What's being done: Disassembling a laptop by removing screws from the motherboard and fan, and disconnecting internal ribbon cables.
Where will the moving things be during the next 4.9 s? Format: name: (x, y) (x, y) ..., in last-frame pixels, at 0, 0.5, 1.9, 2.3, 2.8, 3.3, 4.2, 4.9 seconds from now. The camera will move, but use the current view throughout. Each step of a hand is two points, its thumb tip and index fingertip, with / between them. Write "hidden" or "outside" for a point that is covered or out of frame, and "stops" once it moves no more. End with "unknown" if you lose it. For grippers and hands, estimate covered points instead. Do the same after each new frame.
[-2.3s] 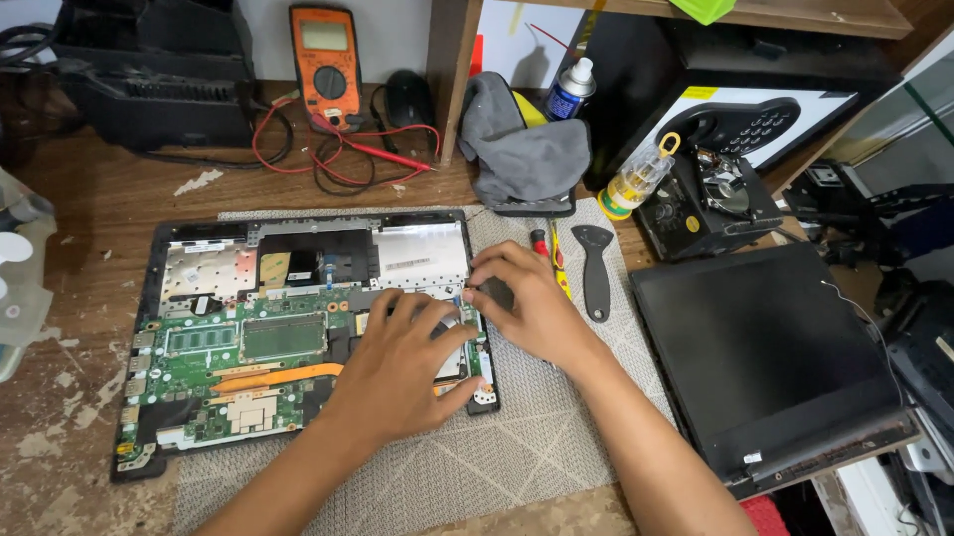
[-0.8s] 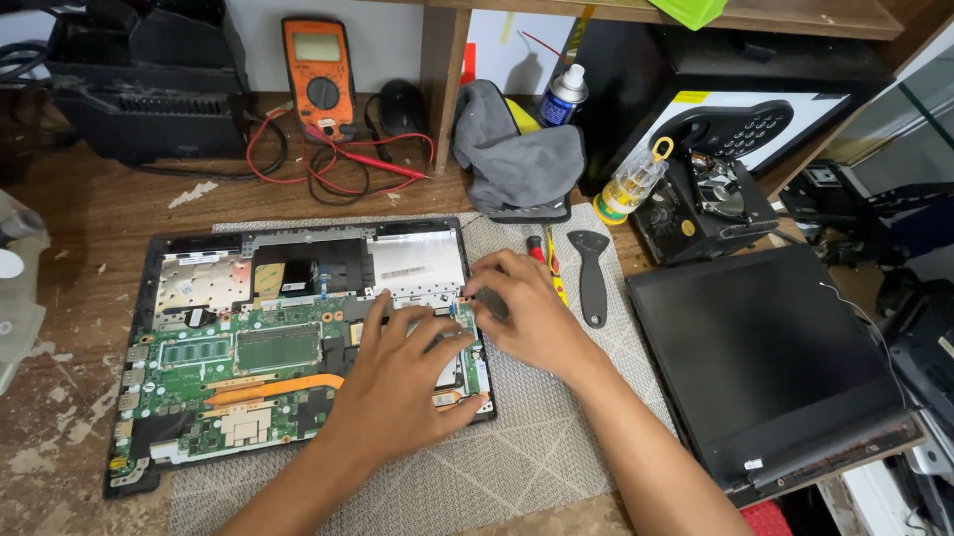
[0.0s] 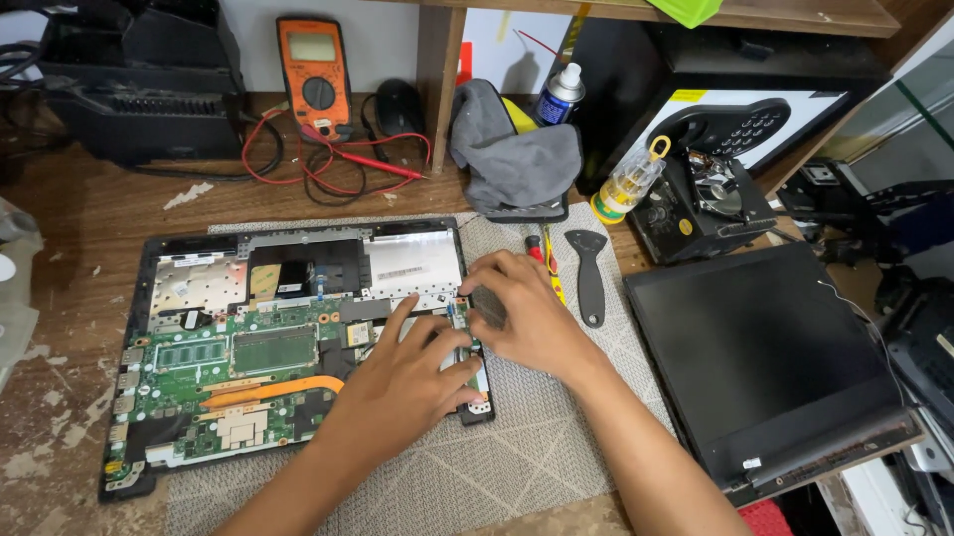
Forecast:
orange and black precision screwdriver: hidden hidden hidden hidden hidden hidden (512, 312) (507, 290)
red and black screwdriver: (537, 255) (537, 255) (537, 255) (537, 255) (537, 255) (537, 255) (537, 255) (504, 319)
left hand: (481, 403)/(473, 360) (473, 400)/(469, 365) (461, 368)/(466, 389) (479, 395)/(466, 394) (487, 394)/(456, 388) (463, 371)/(456, 388) (452, 361)/(453, 363) (447, 360)/(445, 359)
right hand: (471, 316)/(460, 295) (470, 316)/(460, 297) (472, 306)/(462, 297) (479, 295)/(462, 293) (496, 300)/(464, 296) (497, 295)/(465, 285) (515, 328)/(503, 288) (510, 298)/(479, 264)

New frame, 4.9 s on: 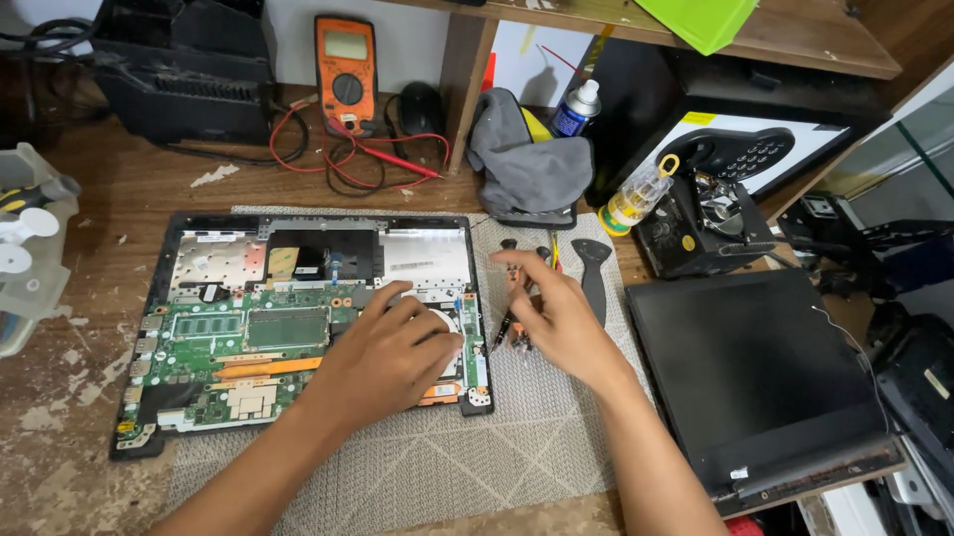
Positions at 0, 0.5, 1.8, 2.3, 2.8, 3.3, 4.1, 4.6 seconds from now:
orange and black precision screwdriver: (516, 287) (506, 303) (491, 283) (490, 287) (475, 292) stops
red and black screwdriver: (514, 311) (533, 279) stops
left hand: (453, 351)/(451, 350) (439, 339)/(440, 337) (423, 391)/(442, 308) (430, 392)/(440, 316) (432, 391)/(438, 322) (380, 331)/(405, 280) (389, 345)/(393, 290) (375, 328)/(396, 285)
right hand: (518, 296)/(491, 261) (515, 317)/(490, 275) (498, 295)/(483, 248) (492, 298)/(478, 252) (478, 303)/(455, 299) (466, 307)/(448, 299) (469, 306)/(458, 305) (468, 313)/(452, 309)

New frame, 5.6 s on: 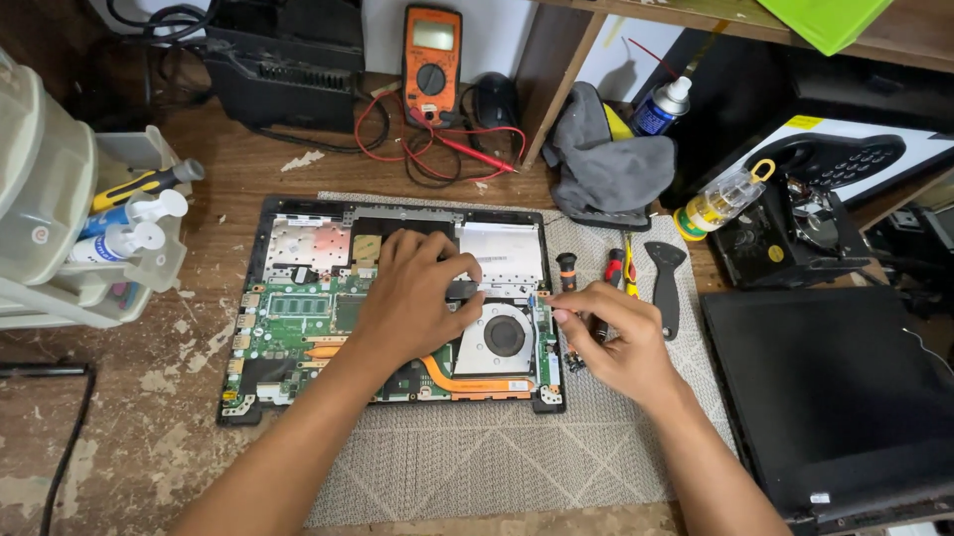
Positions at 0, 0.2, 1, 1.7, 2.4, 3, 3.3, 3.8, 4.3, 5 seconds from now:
orange and black precision screwdriver: (569, 295) (569, 295) (510, 337) (402, 348) (379, 359) (362, 381) (361, 379) (372, 369) (388, 355) (373, 370)
left hand: (481, 299)/(472, 283) (479, 298)/(470, 286) (439, 271)/(443, 258) (367, 342)/(373, 326) (383, 366)/(387, 345) (385, 385)/(385, 355) (380, 381)/(384, 353) (345, 386)/(363, 349) (305, 364)/(331, 308) (254, 393)/(334, 321)
right hand: (556, 310)/(542, 307) (557, 309)/(544, 308) (515, 336)/(504, 296) (398, 375)/(417, 304) (385, 382)/(401, 318) (369, 397)/(384, 367) (372, 404)/(387, 370) (371, 398)/(370, 351) (384, 389)/(398, 330) (376, 399)/(388, 352)

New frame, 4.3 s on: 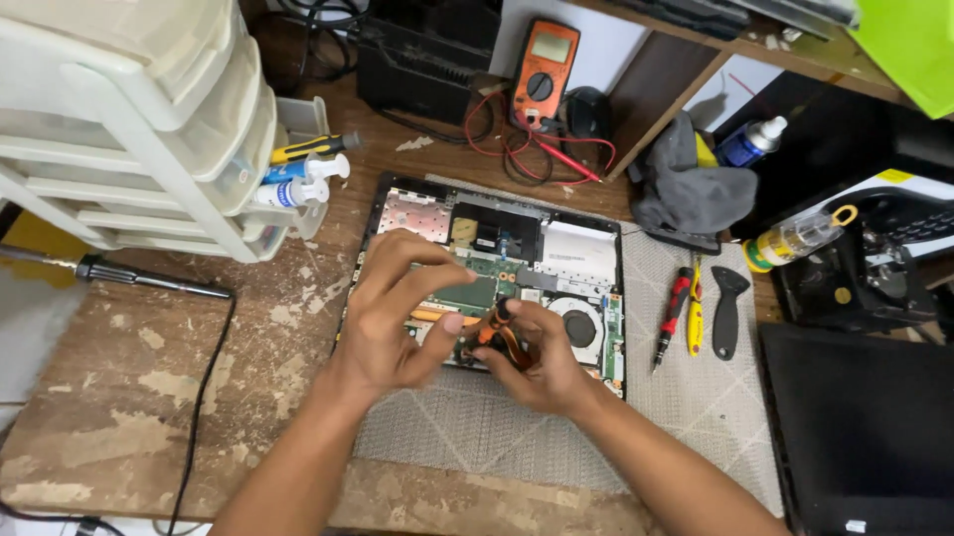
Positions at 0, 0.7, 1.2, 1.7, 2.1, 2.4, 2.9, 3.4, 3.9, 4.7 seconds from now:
orange and black precision screwdriver: (492, 326) (483, 335) (485, 346) (487, 336) (482, 342) (484, 339) (480, 339) (484, 340) stops
left hand: (456, 318)/(473, 276) (410, 334)/(461, 289) (459, 341)/(486, 307) (466, 346)/(489, 313) (496, 339)/(515, 334) (513, 358)/(501, 340) (514, 364)/(500, 336) (508, 359)/(507, 338) stops
right hand: (475, 357)/(504, 306) (470, 363)/(499, 322) (470, 365)/(492, 330) (484, 365)/(505, 324) (479, 363)/(502, 276) (478, 352)/(480, 343) (474, 363)/(480, 349) (480, 356)/(474, 342) stops

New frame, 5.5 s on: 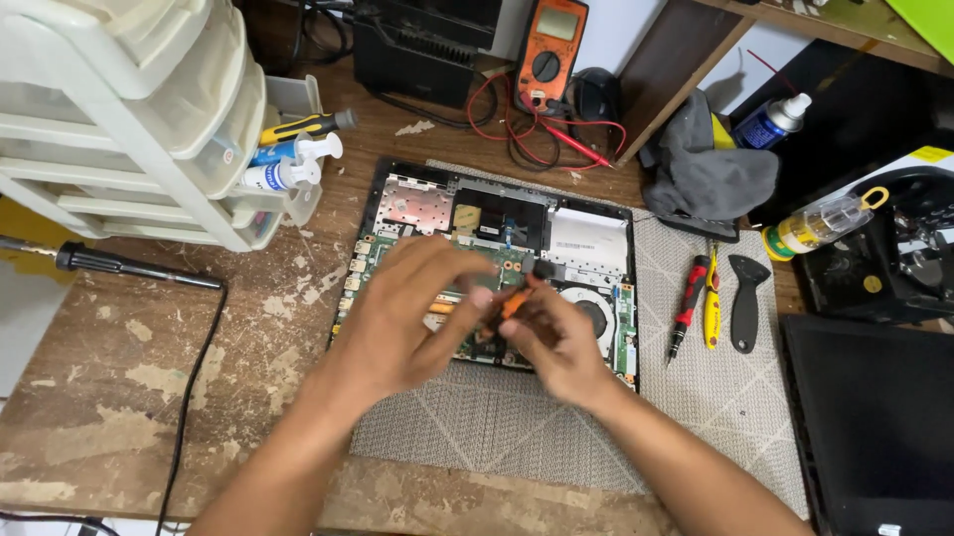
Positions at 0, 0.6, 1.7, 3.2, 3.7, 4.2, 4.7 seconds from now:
opened laptop with exposed motherboard: (492, 275) (492, 275) (492, 275) (508, 285) (553, 303) (548, 302) (535, 301)
orange and black precision screwdriver: (511, 305) (554, 271) (545, 279) (524, 294) (535, 292) (503, 332) (456, 333)
left hand: (487, 298)/(502, 281) (481, 340)/(477, 328) (498, 339)/(508, 309) (369, 269)/(381, 252) (420, 291)/(423, 269) (406, 319)/(418, 282) (367, 357)/(392, 311)
right hand: (502, 330)/(496, 313) (544, 287)/(542, 270) (531, 297)/(533, 278) (517, 310)/(514, 296) (529, 308)/(531, 299) (482, 352)/(484, 323) (438, 350)/(439, 326)

